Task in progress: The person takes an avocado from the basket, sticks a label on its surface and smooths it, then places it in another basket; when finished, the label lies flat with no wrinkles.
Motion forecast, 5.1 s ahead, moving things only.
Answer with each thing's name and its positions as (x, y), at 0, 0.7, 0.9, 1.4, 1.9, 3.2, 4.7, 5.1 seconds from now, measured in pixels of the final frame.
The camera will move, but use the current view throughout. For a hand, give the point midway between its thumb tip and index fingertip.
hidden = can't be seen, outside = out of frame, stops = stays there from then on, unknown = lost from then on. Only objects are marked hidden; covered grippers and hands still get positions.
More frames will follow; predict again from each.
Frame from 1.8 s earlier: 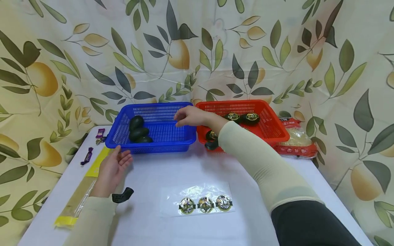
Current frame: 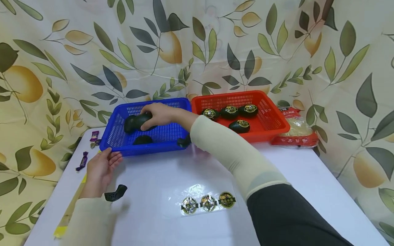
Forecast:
dark green avocado: (142, 122) (186, 158) (184, 159) (184, 159) (183, 163) (183, 163) (183, 164) (180, 165)
round black and gold label: (190, 204) (190, 204) (190, 204) (190, 204) (188, 203) (185, 174) (183, 160) (180, 160)
left hand: (119, 148) (118, 148) (118, 148) (118, 147) (182, 195) (188, 177) (189, 158) (185, 157)
right hand: (149, 123) (190, 159) (188, 159) (196, 157) (193, 202) (194, 169) (191, 158) (188, 160)

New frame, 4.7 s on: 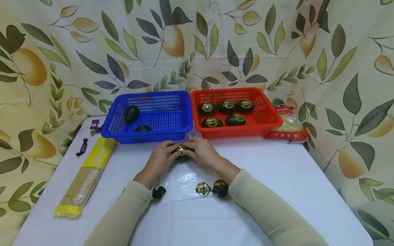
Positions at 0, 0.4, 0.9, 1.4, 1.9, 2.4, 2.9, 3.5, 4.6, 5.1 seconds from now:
dark green avocado: (182, 153) (179, 154) (182, 154) (189, 155) (236, 135) (254, 109) (257, 114) (256, 123) stops
round black and gold label: (182, 150) (179, 150) (180, 152) (188, 154) (237, 133) (254, 106) (254, 113) (253, 123) stops
left hand: (188, 148) (184, 147) (183, 148) (186, 147) (218, 138) (216, 131) (216, 132) (215, 131) (120, 134) (121, 134)
right hand: (189, 148) (187, 150) (183, 152) (194, 156) (239, 136) (258, 109) (259, 114) (257, 122) (165, 118) (147, 121)

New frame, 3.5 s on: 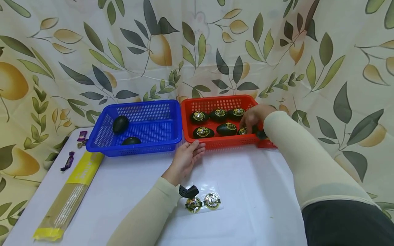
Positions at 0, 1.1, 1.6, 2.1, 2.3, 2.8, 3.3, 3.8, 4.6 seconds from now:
dark green avocado: (131, 141) (131, 141) (131, 141) (131, 141) (131, 142) (134, 127) (160, 141) (174, 165) (171, 157)
left hand: (206, 141) (107, 146) stops
right hand: (249, 130) (153, 129) (135, 132) (134, 144) (136, 144) (142, 128) (168, 141) (181, 166) (187, 159)

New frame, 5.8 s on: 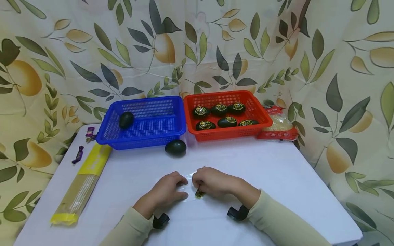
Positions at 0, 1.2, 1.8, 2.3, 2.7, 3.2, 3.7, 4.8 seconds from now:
dark green avocado: (175, 148) (175, 148) (177, 150) (179, 158) (180, 157) (179, 159) (179, 159) (205, 157)
round black and gold label: (200, 192) (176, 144) (177, 146) (179, 154) (180, 154) (179, 155) (180, 156) (209, 154)
left hand: (195, 189) (179, 146) (179, 148) (181, 156) (185, 151) (184, 150) (182, 151) (200, 141)
right hand: (206, 189) (189, 146) (190, 148) (191, 150) (188, 151) (187, 153) (183, 155) (212, 154)

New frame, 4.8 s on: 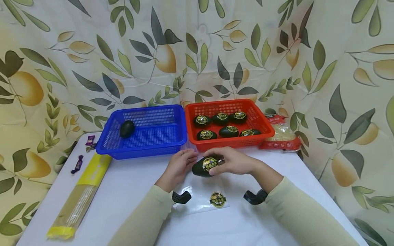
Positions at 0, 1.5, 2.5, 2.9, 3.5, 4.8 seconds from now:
dark green avocado: (206, 167) (205, 126) stops
dark green avocado: (127, 128) (127, 128) (127, 128) (127, 128) (127, 128) (141, 125)
round black and gold label: (210, 164) (206, 124) stops
left hand: (201, 150) (207, 142) (146, 149) (116, 149) stops
right hand: (212, 164) (212, 125) (186, 118) (151, 126) (132, 123) (146, 127)

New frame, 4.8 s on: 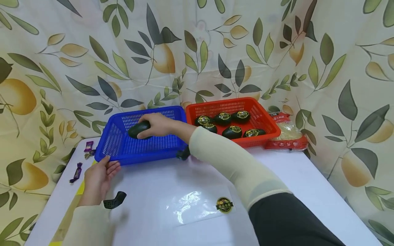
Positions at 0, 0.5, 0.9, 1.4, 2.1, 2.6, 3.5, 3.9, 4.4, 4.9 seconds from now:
dark green avocado: (140, 130) (178, 152) (183, 163) (180, 161) (182, 162) stops
round black and gold label: (224, 204) (224, 204) (224, 204) (224, 204) (224, 204) (223, 204) (203, 185) (186, 161) (184, 159) (182, 161)
left hand: (116, 156) (116, 155) (116, 155) (116, 155) (204, 198) (221, 206) (203, 185) (189, 163) (186, 160) (185, 163)
right hand: (145, 131) (183, 152) (190, 162) (188, 158) (227, 197) (229, 205) (209, 180) (200, 160) (197, 156) (195, 159)

